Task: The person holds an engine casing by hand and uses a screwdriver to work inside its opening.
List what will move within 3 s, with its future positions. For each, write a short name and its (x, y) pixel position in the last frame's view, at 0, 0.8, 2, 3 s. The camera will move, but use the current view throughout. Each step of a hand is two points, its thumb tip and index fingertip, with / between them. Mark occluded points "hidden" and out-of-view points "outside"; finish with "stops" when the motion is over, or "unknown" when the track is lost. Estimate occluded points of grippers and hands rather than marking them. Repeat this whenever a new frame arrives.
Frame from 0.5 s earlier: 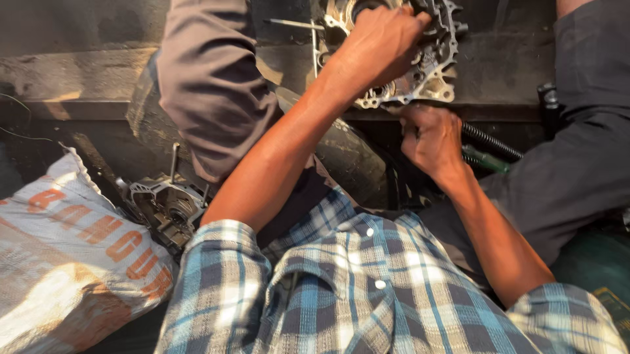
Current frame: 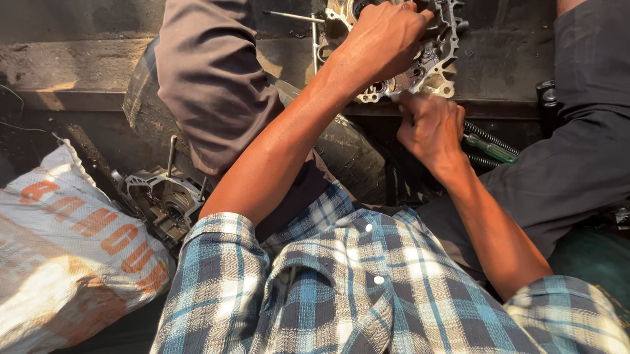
green-handled screwdriver: (474, 142) (474, 140) (460, 134) (473, 22)
left hand: (417, 34)/(420, 20) (410, 34)/(420, 20) (400, 40)/(422, 15) (417, 28)/(422, 7)
right hand: (407, 115)/(399, 100) (407, 119)/(399, 104) (394, 112)/(378, 110) (401, 78)/(396, 81)

